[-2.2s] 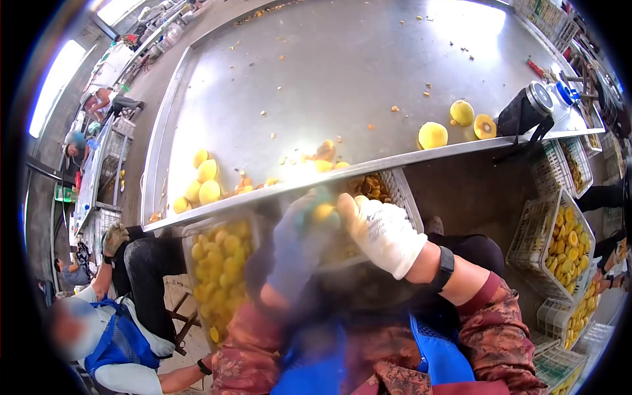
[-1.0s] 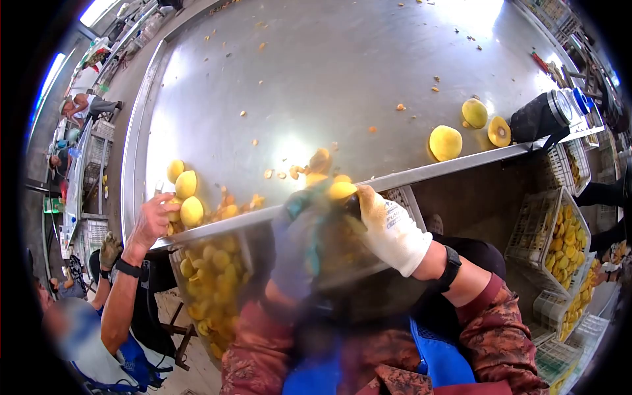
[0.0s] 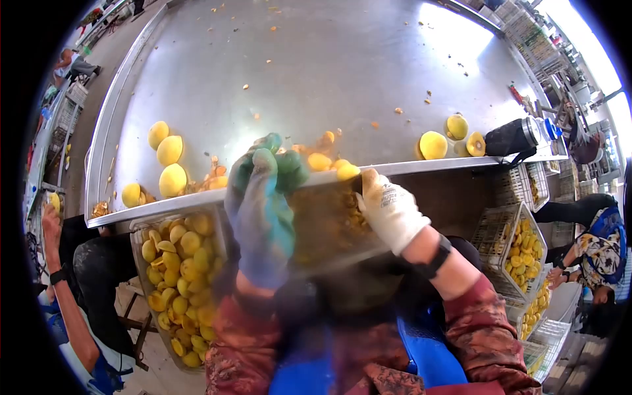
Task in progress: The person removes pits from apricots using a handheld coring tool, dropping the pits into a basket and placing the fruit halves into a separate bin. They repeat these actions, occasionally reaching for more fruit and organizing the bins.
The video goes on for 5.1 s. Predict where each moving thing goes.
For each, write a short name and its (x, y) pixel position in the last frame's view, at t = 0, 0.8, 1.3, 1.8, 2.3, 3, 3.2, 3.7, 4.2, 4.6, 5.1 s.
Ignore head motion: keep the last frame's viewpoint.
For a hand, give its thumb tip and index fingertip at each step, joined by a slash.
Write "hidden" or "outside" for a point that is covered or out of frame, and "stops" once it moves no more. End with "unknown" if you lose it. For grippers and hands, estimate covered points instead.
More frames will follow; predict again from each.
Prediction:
black-handled coring tool: (357, 185) (347, 179) (343, 199) (340, 203) (339, 201) (516, 147) (493, 120) (440, 109) (380, 90) (357, 183) (339, 186)
large yellow apricot half: (433, 145) (433, 145) (433, 145) (433, 145) (433, 145) (433, 145) (433, 145) (364, 147) (288, 154) (253, 146) (295, 171)
greenish-yellow apricot half: (455, 127) (455, 127) (455, 127) (455, 127) (455, 127) (455, 127) (455, 127) (424, 122) (338, 147) stops
yellow apricot half with exposed pit: (476, 144) (476, 144) (476, 144) (476, 144) (476, 144) (476, 144) (475, 144) (439, 147) (387, 152) stops
scooped yellow apricot core: (348, 172) (337, 167) (331, 178) (331, 174) hidden hidden hidden hidden hidden hidden hidden
left hand: (254, 160)/(272, 140) (235, 169)/(256, 144) (237, 166)/(260, 145) (236, 162)/(256, 141) (238, 160)/(258, 140) (344, 138)/(342, 126) (432, 143)/(439, 123) (447, 157)/(450, 142) (296, 146)/(290, 124) (204, 127)/(262, 119) (271, 139)/(302, 130)
right hand: (358, 206)/(368, 183) (348, 187)/(359, 178) (341, 205)/(329, 214) (350, 178)/(322, 200) (341, 188)/(321, 205) (506, 144)/(514, 140) (490, 129)/(495, 124) (447, 115)/(443, 115) (370, 101)/(377, 104) (340, 208)/(341, 185) (330, 201)/(340, 178)

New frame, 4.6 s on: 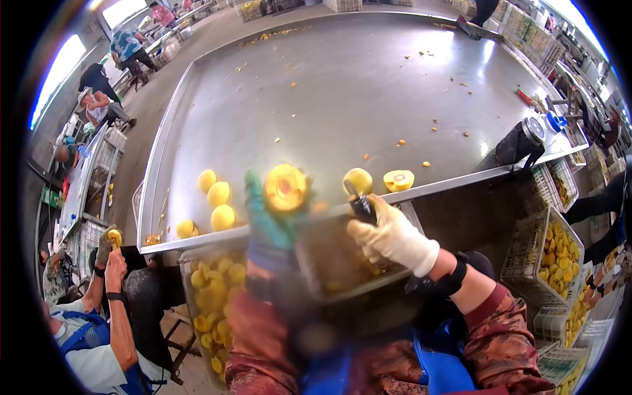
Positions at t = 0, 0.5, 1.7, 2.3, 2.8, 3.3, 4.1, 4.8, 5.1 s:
black-handled coring tool: (361, 207) (352, 212) (325, 235) (321, 237) (342, 210) (364, 180) (340, 217) (326, 230) (326, 237)
large yellow apricot half: (285, 188) (319, 204) (313, 217) (314, 219) (293, 209) (324, 198) (324, 207) (316, 212) (316, 213)
left hand: (248, 175)/(289, 167) (296, 181)/(320, 173) (311, 203)/(308, 191) (324, 212)/(318, 193) (276, 184)/(295, 176) (307, 189)/(317, 181) (313, 187)/(332, 181) (314, 200)/(316, 184) (313, 208)/(316, 190)
right hand: (349, 226)/(351, 210) (345, 224)/(353, 206) (332, 247)/(329, 236) (329, 248)/(325, 238) (334, 218)/(333, 205) (353, 199)/(358, 178) (346, 212)/(341, 225) (330, 245)/(330, 235) (328, 252)/(322, 242)

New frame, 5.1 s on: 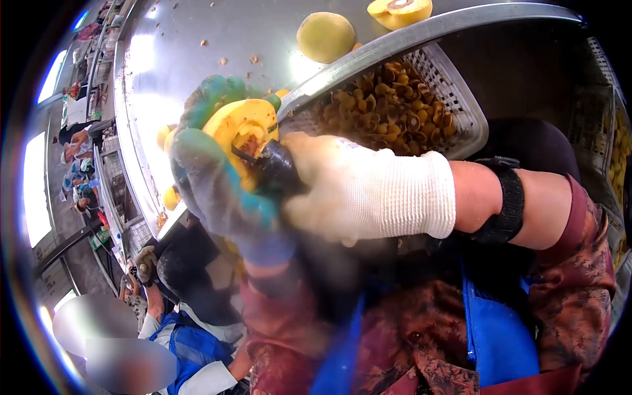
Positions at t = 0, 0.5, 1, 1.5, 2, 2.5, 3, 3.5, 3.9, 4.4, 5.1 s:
black-handled coring tool: (276, 167) (275, 179) (287, 189) (270, 207) (308, 152) (335, 170) (353, 183) (336, 215) (316, 246) (333, 255) (378, 138)
large yellow apricot half: (242, 133) (243, 139) (259, 126) (227, 140) (214, 122) (162, 220) (254, 328) (261, 321) (262, 310) hidden hidden
left hand: (181, 163)/(202, 105) (183, 157)/(214, 100) (172, 150)/(234, 76) (142, 150)/(222, 70) (145, 129)/(202, 72) (123, 237)/(132, 191) (239, 329)/(239, 324) (263, 318)/(253, 320) (271, 309)/(258, 312) (282, 291)/(262, 297) (223, 130)/(187, 103)
right hand: (282, 202)/(279, 174) (296, 229)/(292, 197) (297, 251)/(306, 243) (277, 277)/(317, 275) (314, 166)/(306, 131) (403, 143)/(395, 125) (352, 202)/(339, 172) (336, 230)/(327, 202) (319, 257)/(310, 232) (330, 253)/(316, 238) (329, 227)/(300, 177)

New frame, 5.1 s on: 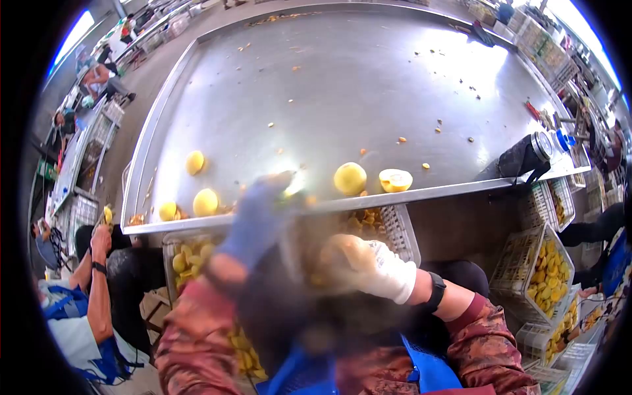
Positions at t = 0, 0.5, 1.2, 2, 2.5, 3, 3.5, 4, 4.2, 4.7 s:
black-handled coring tool: (373, 236) (406, 193) (349, 215) (339, 233) (340, 245) (348, 254) (341, 242) (353, 253) (351, 249) (342, 255)
greenish-yellow apricot half: (350, 179) (342, 158) (324, 203) (325, 209) (339, 221) (348, 230) (333, 205) (236, 222) (170, 302) hidden
left hand: (298, 202)/(288, 175) (350, 158)/(350, 145) (307, 175)/(336, 169) (320, 191)/(331, 176) (351, 197)/(360, 195) (359, 216)/(363, 208) (316, 174)/(351, 178) (192, 209)/(239, 195) (145, 293)/(161, 279) (205, 335)/(194, 333)
right hand: (334, 271)/(329, 243) (389, 205)/(390, 189) (346, 225)/(353, 214) (341, 239)/(340, 226) (344, 261)/(341, 247) (347, 275)/(346, 271) (342, 255)/(342, 237) (368, 247)/(365, 248) (366, 253)/(355, 241) (352, 262)/(341, 245)

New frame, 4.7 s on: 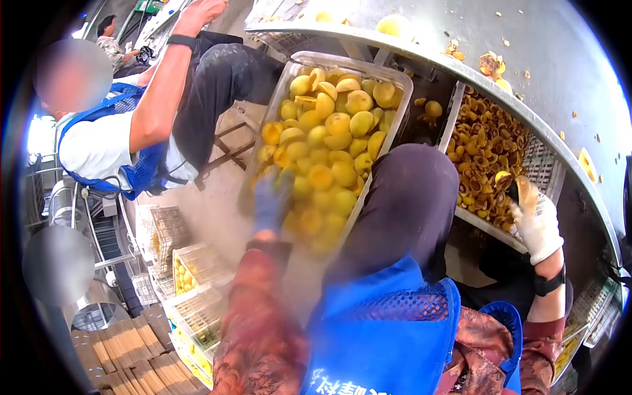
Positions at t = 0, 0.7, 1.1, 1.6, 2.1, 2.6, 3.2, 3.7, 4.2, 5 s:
black-handled coring tool: (512, 191) (508, 191) (509, 194) (507, 189) (509, 190) (504, 181) (505, 180) (508, 184) (506, 189) (514, 189)
left hand: (289, 176)/(274, 168) (322, 165)/(310, 150) (345, 152)/(346, 129) (348, 147)/(350, 138) (372, 132)/(363, 106) (320, 78)/(316, 54) (336, 86)/(332, 65) (351, 133)/(339, 115) (365, 136)/(364, 115) (382, 118)/(379, 93)
right hand: (516, 204)/(520, 180) (510, 204)/(516, 180) (511, 211)/(517, 183) (507, 206)/(512, 180) (509, 205)/(517, 179) (505, 199)/(511, 169) (505, 195)/(509, 165) (508, 199)/(514, 172) (508, 203)/(514, 176) (514, 203)/(520, 176)

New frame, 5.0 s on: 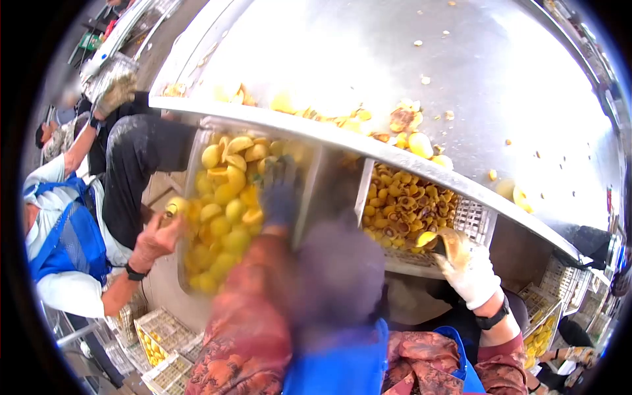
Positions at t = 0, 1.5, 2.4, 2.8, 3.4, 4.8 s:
black-handled coring tool: (437, 245) hidden (506, 235) (489, 232) (470, 247) (473, 274)
yellow apricot half with exposed pit: (520, 198) (516, 137) (511, 210) (504, 215) (500, 222) (503, 248)
left hand: (295, 184)/(288, 159) (525, 136)/(522, 131) (526, 182)/(527, 164) (521, 188)/(518, 170) (527, 224)/(511, 180) (520, 235)/(517, 220)
right hand: (439, 257)/(443, 232) (466, 295)/(471, 286) (500, 247)/(508, 232) (491, 241)/(488, 234) (465, 271)/(471, 237) (470, 298)/(457, 273)

